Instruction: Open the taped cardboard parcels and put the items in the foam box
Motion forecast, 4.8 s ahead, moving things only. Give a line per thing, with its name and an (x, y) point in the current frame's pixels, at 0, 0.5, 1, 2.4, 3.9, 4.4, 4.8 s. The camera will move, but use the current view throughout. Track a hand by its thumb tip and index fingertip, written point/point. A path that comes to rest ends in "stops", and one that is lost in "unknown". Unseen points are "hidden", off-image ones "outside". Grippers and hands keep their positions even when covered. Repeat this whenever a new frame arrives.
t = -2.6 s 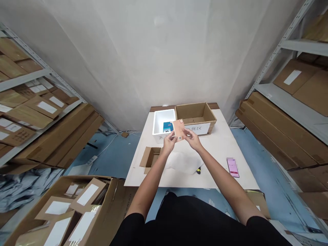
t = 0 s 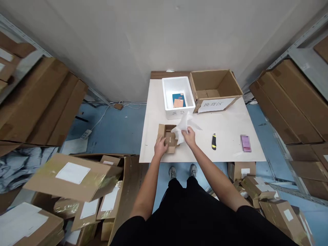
small cardboard box: (168, 138) (172, 139) (179, 130) (326, 212) hidden hidden hidden
white foam wrapping sheet: (184, 127) (182, 129) (179, 130) (327, 215) hidden hidden hidden
cardboard parcel with yellowish tape: (73, 177) (73, 177) (73, 177) hidden (67, 193) (67, 194) (97, 162)
left hand: (167, 145)/(168, 139) (166, 151)/(168, 147) (174, 145)/(176, 144) (324, 207)/outside (92, 200)/(76, 197) (88, 204)/(72, 201) (110, 179)/(99, 171)

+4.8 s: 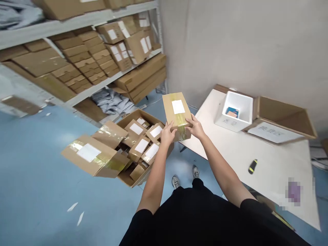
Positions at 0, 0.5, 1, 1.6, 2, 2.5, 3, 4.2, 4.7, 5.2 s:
cardboard parcel with yellowish tape: (177, 115) (239, 140) (256, 146) (247, 144) (251, 145) (246, 143) (245, 143) (250, 144) (256, 148) (258, 150)
black and yellow utility knife: (253, 166) (253, 166) (253, 164) (253, 161) (267, 153) (245, 131) hidden (261, 166) (277, 160) (284, 159)
left hand: (176, 130)/(174, 121) (226, 153)/(228, 144) (246, 158)/(242, 150) (237, 151)/(233, 131) (240, 152)/(236, 133) (241, 153)/(237, 134) (241, 152)/(238, 134) (240, 150)/(237, 132) (247, 154)/(238, 138) (252, 163)/(247, 146)
right hand: (186, 128)/(185, 119) (238, 155)/(237, 147) (266, 166)/(264, 155) (246, 166)/(251, 160) (264, 159)/(266, 156) (244, 135)/(243, 129) unknown

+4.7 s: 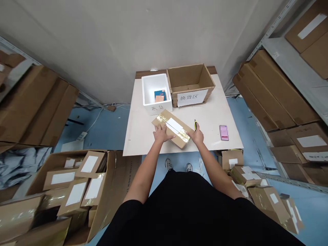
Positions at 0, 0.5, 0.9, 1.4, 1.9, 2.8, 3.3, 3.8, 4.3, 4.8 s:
cardboard parcel with yellowish tape: (173, 128) (173, 130) (173, 128) (173, 129) (173, 130) (180, 128) (176, 129) (177, 130) (177, 130) (176, 127)
black and yellow utility knife: (195, 126) (198, 122) (198, 128) (199, 131) (197, 128) (194, 123) (198, 126) (203, 130) (207, 139) (200, 123)
left hand: (175, 135)/(164, 124) (181, 140)/(172, 128) (180, 138)/(177, 127) (180, 138)/(177, 128) (178, 131)/(176, 123) (172, 139)/(182, 126) (188, 140)/(180, 127) (190, 138)/(181, 127) (190, 138)/(181, 127) (172, 129)/(168, 123)
right hand: (188, 132)/(197, 123) (196, 124)/(199, 118) (199, 131)/(198, 126) (199, 134)/(197, 129) unknown

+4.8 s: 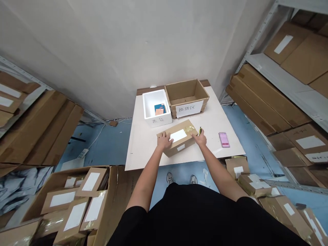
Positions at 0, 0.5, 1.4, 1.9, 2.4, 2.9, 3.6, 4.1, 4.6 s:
cardboard parcel with yellowish tape: (177, 137) (177, 139) (171, 141) (156, 141) (165, 141) (164, 142) (166, 139) (172, 138) (175, 137)
black and yellow utility knife: (200, 131) (191, 132) (188, 137) (160, 140) (162, 126) (161, 128) (182, 153) (194, 131) (199, 129)
left hand: (173, 139)/(169, 134) (171, 148)/(170, 141) (163, 147)/(164, 144) (151, 139)/(146, 131) (164, 143)/(157, 131) (163, 144)/(156, 132) (162, 143)/(155, 131) (172, 144)/(162, 136) (178, 144)/(171, 134)
right hand: (191, 134)/(201, 129) (186, 132)/(188, 135) (183, 138)/(186, 141) (158, 143)/(160, 143) (162, 130)/(162, 124) (161, 132)/(160, 126) (185, 160)/(182, 155) (184, 137)/(196, 129) (196, 131)/(200, 126)

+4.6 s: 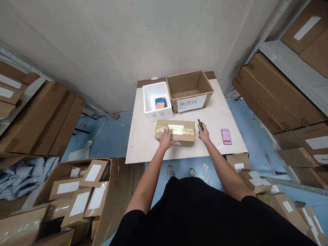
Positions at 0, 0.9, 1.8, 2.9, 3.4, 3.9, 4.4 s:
black and yellow utility knife: (200, 126) (198, 131) (198, 134) (195, 121) (204, 134) (202, 137) (211, 143)
left hand: (178, 140)/(171, 130) (178, 139)/(173, 130) (170, 126)/(169, 120) (181, 148)/(183, 130) (191, 145)/(183, 132) (189, 145)/(182, 131) (188, 145)/(181, 131)
right hand: (197, 127)/(202, 123) (199, 133)/(198, 129) (188, 135)/(200, 132) (188, 133)/(194, 119) (204, 136)/(205, 130) (202, 140)/(201, 134) (210, 144)/(210, 146)

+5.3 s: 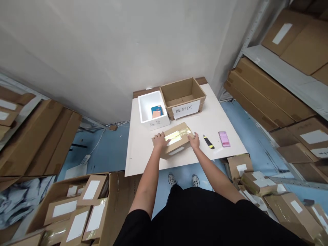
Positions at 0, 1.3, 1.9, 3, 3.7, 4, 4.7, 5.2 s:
cardboard parcel with yellowish tape: (175, 140) (169, 142) (169, 145) (139, 148) (138, 147) (135, 146) (131, 146) (136, 142)
red book in translucent wrap: hidden (167, 141) (167, 145) (132, 153) (130, 147) (127, 143) (181, 126) (186, 136)
left hand: (171, 139)/(163, 133) (152, 148)/(149, 139) (163, 170)/(163, 156) (144, 170)/(144, 170) (144, 169)/(144, 169) (142, 166)/(142, 166) (139, 166)/(138, 163) (167, 149)/(168, 145)
right hand: (188, 136)/(194, 133) (182, 133)/(188, 125) (174, 140)/(169, 134) (135, 156)/(130, 144) (140, 154)/(132, 145) (139, 145)/(128, 136) (185, 137)/(182, 132) (181, 150)/(182, 142)

